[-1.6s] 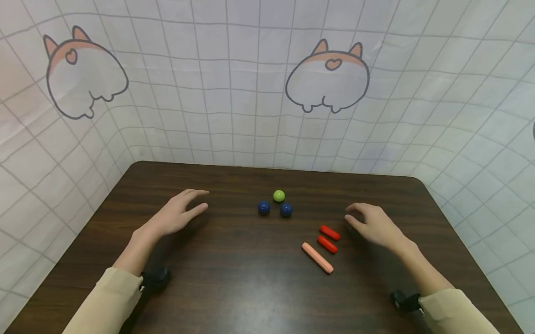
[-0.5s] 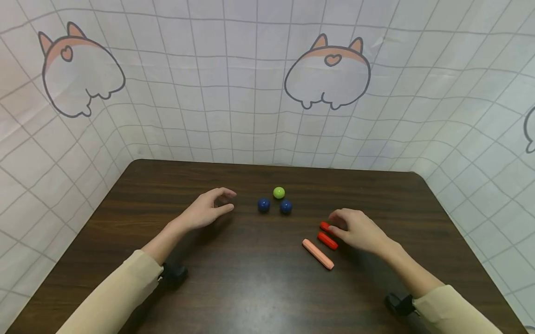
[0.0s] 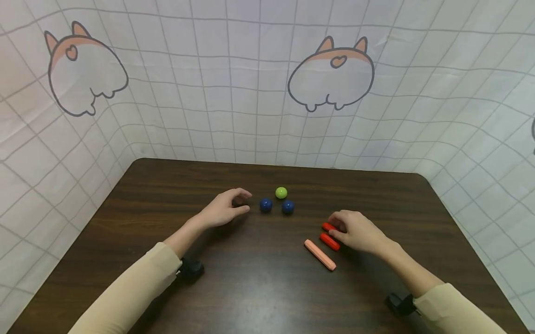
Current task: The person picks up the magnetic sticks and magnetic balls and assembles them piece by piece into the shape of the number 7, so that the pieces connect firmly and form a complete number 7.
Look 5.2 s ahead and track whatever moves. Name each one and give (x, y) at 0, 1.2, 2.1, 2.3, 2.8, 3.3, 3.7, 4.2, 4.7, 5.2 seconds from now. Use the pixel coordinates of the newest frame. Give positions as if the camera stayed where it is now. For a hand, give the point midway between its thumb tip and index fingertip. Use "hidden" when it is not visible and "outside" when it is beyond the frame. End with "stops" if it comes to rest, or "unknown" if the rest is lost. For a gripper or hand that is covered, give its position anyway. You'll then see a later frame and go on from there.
blue magnetic ball: (266, 205) (266, 204) (269, 211) (268, 211) (268, 215) (268, 219) (271, 221) (273, 223) stops
short red magnetic stick: (331, 229) (330, 220) (323, 213) (319, 214) (311, 216) (302, 220) (297, 222) (293, 224) stops
left hand: (251, 200) (267, 199) (271, 207) (270, 209) (270, 213) (271, 216) (273, 218) (275, 220) stops
right hand: (326, 226) (325, 219) (318, 213) (316, 214) (308, 216) (300, 220) (296, 221) (292, 222) stops

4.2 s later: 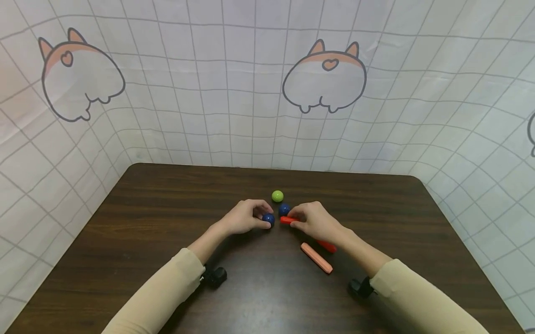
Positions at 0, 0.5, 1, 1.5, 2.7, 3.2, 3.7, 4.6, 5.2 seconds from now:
blue magnetic ball: (268, 220) (270, 222) (271, 221) (267, 221) (255, 219) (254, 218) (255, 215) (260, 209) (262, 208)
short red magnetic stick: (288, 221) (285, 223) (285, 222) (282, 222) (270, 220) (270, 219) (270, 215) (275, 209) (277, 209)
left hand: (271, 218) (273, 219) (274, 220) (271, 219) (259, 217) (259, 217) (259, 214) (264, 208) (267, 206)
right hand: (287, 219) (285, 221) (286, 221) (288, 211) (281, 208) (283, 207) (287, 208) stops

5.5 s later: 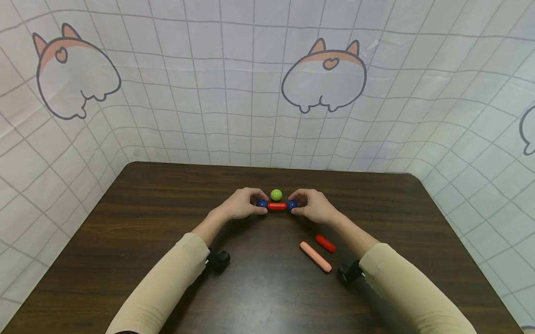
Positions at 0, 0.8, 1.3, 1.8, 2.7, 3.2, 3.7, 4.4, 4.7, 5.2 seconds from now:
short red magnetic stick: (326, 243) (326, 243) (326, 243) (326, 243) (325, 240) (325, 240) (325, 240) (325, 240) (324, 238) (311, 229)
right hand: (288, 204) (298, 204) (311, 212) (319, 226) (320, 236) (319, 236) (319, 236) (321, 238) (320, 235) (308, 227)

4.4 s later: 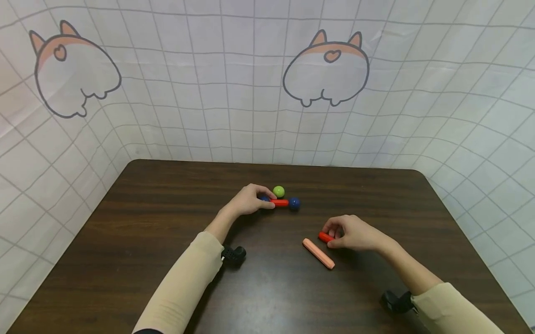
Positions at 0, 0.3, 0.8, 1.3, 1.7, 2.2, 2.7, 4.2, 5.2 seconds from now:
short red magnetic stick: (327, 238) (326, 236) (313, 227) (298, 224) (286, 229) (278, 236) (272, 241) (270, 248) (270, 248)
right hand: (323, 236) (322, 234) (309, 226) (295, 224) (284, 227) (276, 234) (272, 239) (290, 230) (306, 243)

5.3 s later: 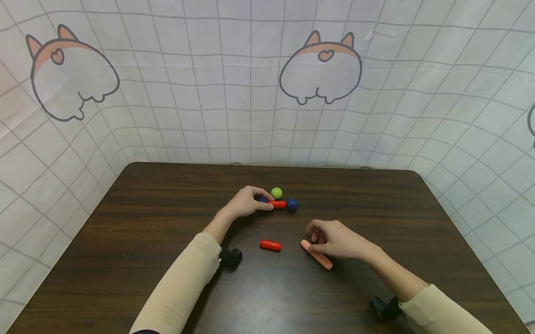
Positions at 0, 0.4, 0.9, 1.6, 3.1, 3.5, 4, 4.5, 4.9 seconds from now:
long peach magnetic stick: (317, 254) (318, 252) (320, 250) (316, 243) (298, 225) (295, 224) (292, 220) (288, 220) (285, 219)
right hand: (306, 238) (307, 243) (309, 246) (307, 237) (294, 218) (291, 216) (288, 213) (284, 216) (283, 215)

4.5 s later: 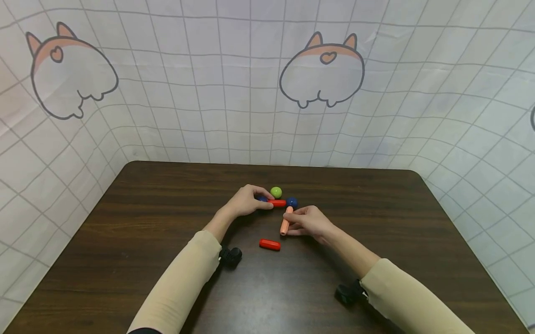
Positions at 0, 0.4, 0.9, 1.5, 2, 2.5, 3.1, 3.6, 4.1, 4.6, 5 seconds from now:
left hand: (273, 202) (273, 202) (273, 203) (273, 202) (273, 202) (271, 200) (259, 207) (272, 243) (273, 250) (271, 249) (270, 245)

